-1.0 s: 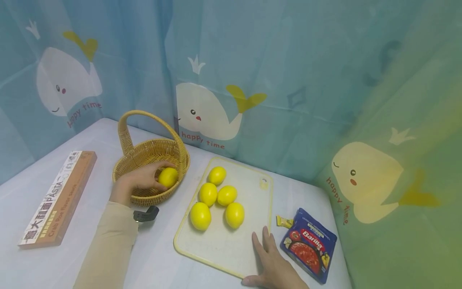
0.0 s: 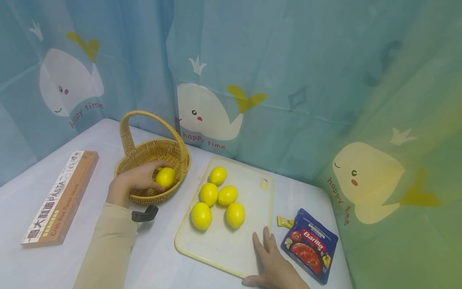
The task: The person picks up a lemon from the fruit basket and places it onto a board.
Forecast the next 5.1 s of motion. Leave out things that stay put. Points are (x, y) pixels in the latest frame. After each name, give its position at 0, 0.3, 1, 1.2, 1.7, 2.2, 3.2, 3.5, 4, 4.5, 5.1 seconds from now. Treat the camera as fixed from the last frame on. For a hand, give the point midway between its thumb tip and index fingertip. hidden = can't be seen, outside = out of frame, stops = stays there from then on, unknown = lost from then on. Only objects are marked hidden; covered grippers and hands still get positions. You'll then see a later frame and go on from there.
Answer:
yellow lemon: (165, 177) (163, 176) (163, 178) (165, 179) (166, 184) (179, 190) (210, 206) (217, 211) (220, 214) (221, 217) (222, 219)
left hand: (177, 178) (175, 177) (175, 178) (176, 179) (179, 185) (189, 190) (222, 207) (227, 212) (230, 217) (232, 219) (233, 221)

